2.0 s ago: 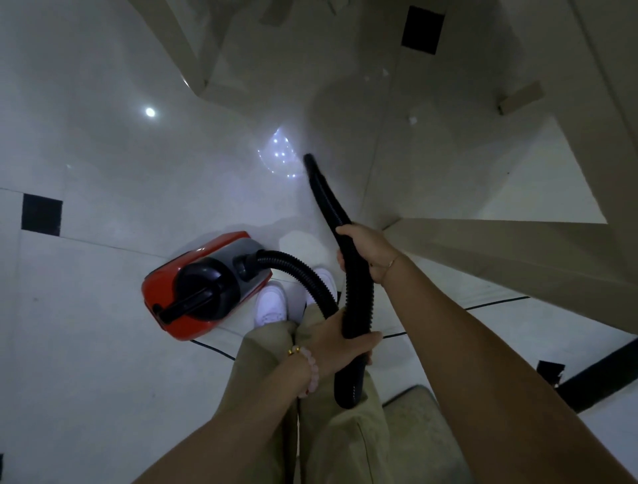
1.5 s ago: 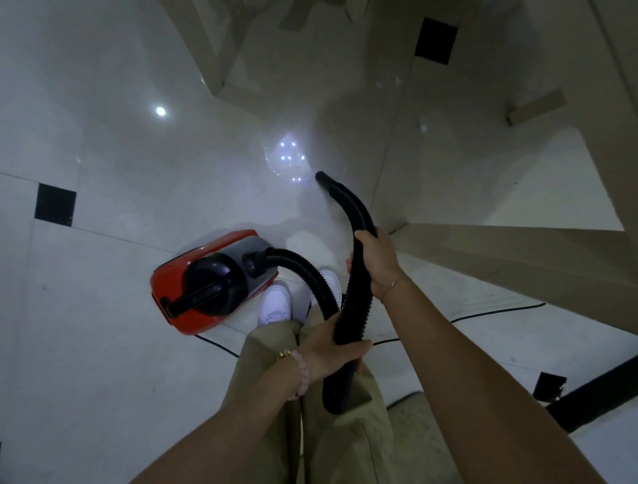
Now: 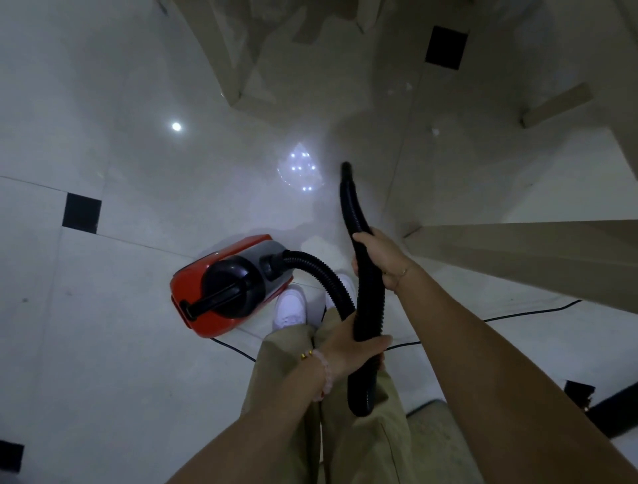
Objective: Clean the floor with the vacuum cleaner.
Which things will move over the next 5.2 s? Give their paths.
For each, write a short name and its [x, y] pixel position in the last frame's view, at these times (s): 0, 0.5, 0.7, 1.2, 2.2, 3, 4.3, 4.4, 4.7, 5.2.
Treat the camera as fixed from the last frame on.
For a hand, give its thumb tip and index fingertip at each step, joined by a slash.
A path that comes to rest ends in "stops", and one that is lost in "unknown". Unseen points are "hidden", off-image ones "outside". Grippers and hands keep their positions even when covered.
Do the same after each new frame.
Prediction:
black ribbed vacuum hose: [370, 299] [365, 264] [368, 238] [377, 218] [383, 205] [381, 242] [389, 246] [388, 250] [386, 258] [381, 267]
left hand: [391, 339]/[381, 336] [384, 284]/[376, 285] [387, 254]/[378, 250] [391, 234]/[382, 229] [395, 215]/[387, 210] [394, 269]/[383, 262] [400, 261]/[395, 253] [399, 266]/[393, 258] [398, 272]/[391, 264] [391, 285]/[383, 277]
right hand: [353, 235]/[349, 235] [357, 195]/[355, 193] [366, 171]/[361, 168] [382, 161]/[380, 156] [386, 144]/[384, 145] [381, 186]/[376, 189] [418, 193]/[420, 196] [418, 202]/[424, 206] [421, 215]/[426, 224] [419, 222]/[424, 226]

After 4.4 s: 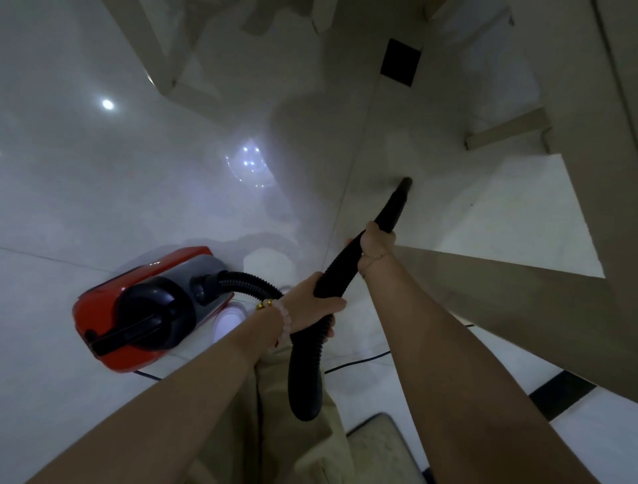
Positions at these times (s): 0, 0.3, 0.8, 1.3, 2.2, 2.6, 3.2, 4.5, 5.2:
black ribbed vacuum hose: [336, 277] [334, 285] [328, 296] [328, 264] [309, 242] [296, 232] [268, 243] [279, 217] [241, 310]
left hand: [346, 301]/[340, 291] [344, 308]/[338, 297] [337, 322]/[329, 312] [343, 289]/[335, 279] [319, 193]/[311, 192] [295, 174]/[289, 175] [249, 183]/[241, 181] [239, 151]/[228, 147] [260, 314]/[252, 295]
right hand: [369, 225]/[374, 228] [371, 237]/[376, 245] [368, 246]/[374, 249] [343, 200]/[343, 196] [297, 119]/[297, 115] [271, 105]/[272, 103] [193, 119]/[192, 108] [187, 105]/[184, 92] [192, 245]/[199, 223]

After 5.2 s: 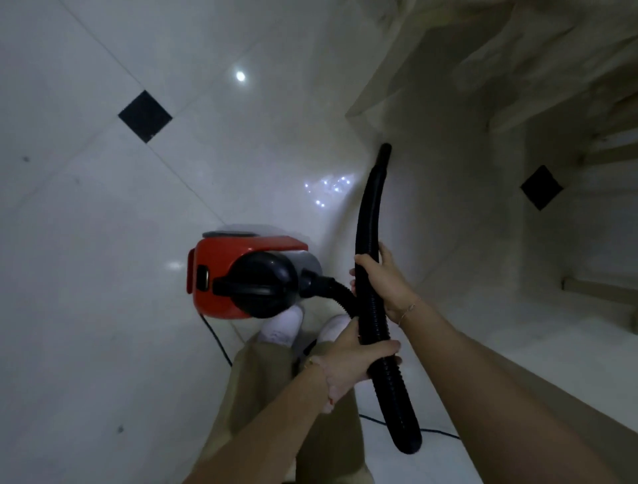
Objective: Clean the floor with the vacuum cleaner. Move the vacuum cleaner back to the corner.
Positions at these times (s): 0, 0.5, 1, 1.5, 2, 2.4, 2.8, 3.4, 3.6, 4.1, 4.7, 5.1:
red canister vacuum cleaner: [253, 276] [253, 276] [253, 276] [253, 276] [240, 285] outside hidden hidden hidden hidden hidden hidden
black ribbed vacuum hose: [374, 329] [324, 323] [328, 320] [344, 327] [372, 355] outside hidden hidden hidden hidden hidden hidden
left hand: [403, 346]/[394, 325] [257, 307]/[255, 297] [241, 305]/[201, 267] [239, 306]/[210, 269] [261, 312]/[243, 298] outside unknown
right hand: [354, 255]/[363, 239] [251, 243]/[260, 237] [270, 268]/[272, 252] [273, 257]/[280, 243] [303, 259]/[305, 259] outside/[226, 402] unknown

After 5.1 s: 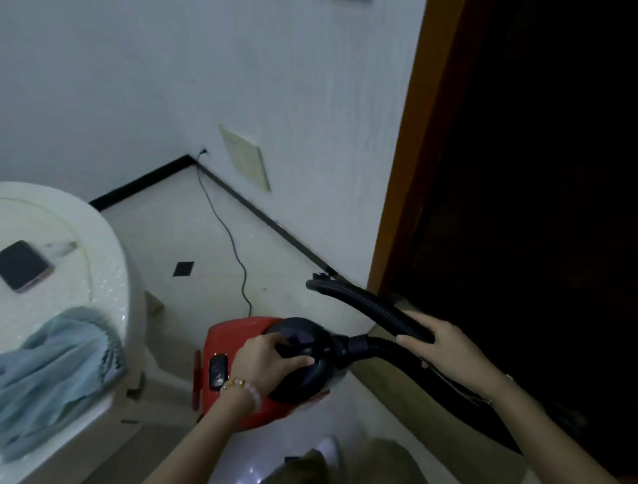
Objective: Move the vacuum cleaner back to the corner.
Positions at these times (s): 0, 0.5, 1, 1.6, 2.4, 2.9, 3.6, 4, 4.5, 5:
red canister vacuum cleaner: [269, 369] [242, 271] [213, 220] [148, 159] [110, 126] [109, 116] [124, 123] [113, 120] [117, 121] [155, 145]
black ribbed vacuum hose: [464, 404] [374, 233] [321, 162] [236, 104] [180, 78] [164, 87] [168, 104] [157, 98] [128, 97] [158, 125]
left hand: [311, 355]/[292, 347] [266, 249]/[251, 254] [225, 193]/[214, 203] [163, 145]/[155, 153] [123, 116]/[116, 124] [121, 117]/[116, 121] [131, 124]/[130, 128] [122, 121]/[119, 123] [120, 125]/[123, 128] [154, 150]/[155, 152]
right hand: [397, 336]/[390, 315] [330, 210]/[324, 202] [272, 150]/[267, 146] [202, 102]/[198, 99] [157, 78]/[153, 76] [158, 84]/[158, 85] [167, 98]/[171, 101] [158, 93]/[159, 96] [139, 96]/[138, 98] [164, 123]/[164, 123]

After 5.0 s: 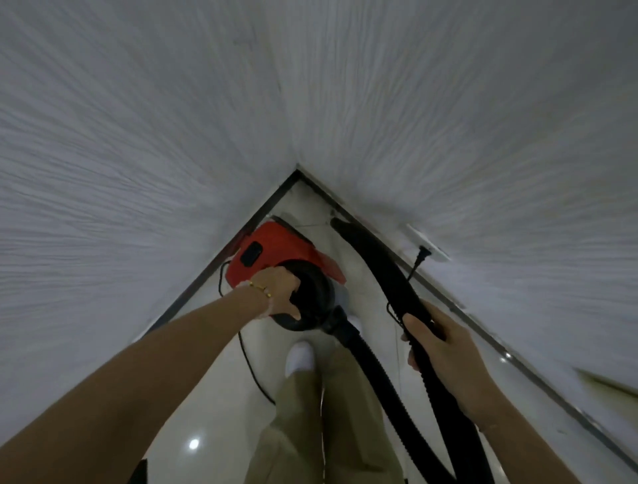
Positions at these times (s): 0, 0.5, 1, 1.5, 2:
red canister vacuum cleaner: [287, 272] [299, 230] [299, 225] [297, 227] [293, 227]
black ribbed vacuum hose: [451, 419] [417, 323] [416, 309] [420, 320] [419, 289]
left hand: [303, 313]/[291, 293] [315, 258]/[305, 246] [318, 244]/[313, 226] [320, 248]/[318, 230] [323, 262]/[320, 250]
right hand: [404, 314]/[396, 302] [381, 263]/[377, 253] [379, 242]/[372, 237] [377, 241]/[370, 237] [343, 200]/[341, 204]

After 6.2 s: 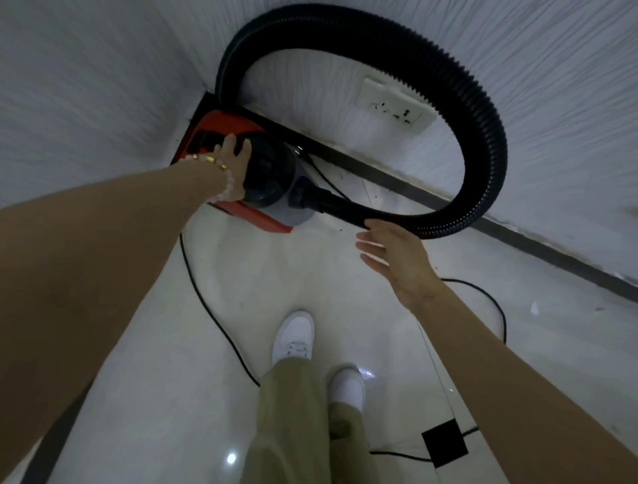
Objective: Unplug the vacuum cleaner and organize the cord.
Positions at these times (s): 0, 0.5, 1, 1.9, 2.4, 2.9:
black power cord: [488, 296] [488, 296] [430, 291] [383, 301] [424, 319] [375, 291]
right hand: [371, 231]/[360, 221] [393, 300]/[383, 294] [373, 267]/[372, 256] [382, 325]/[373, 327] [446, 363]/[432, 351] [394, 335]/[384, 326]

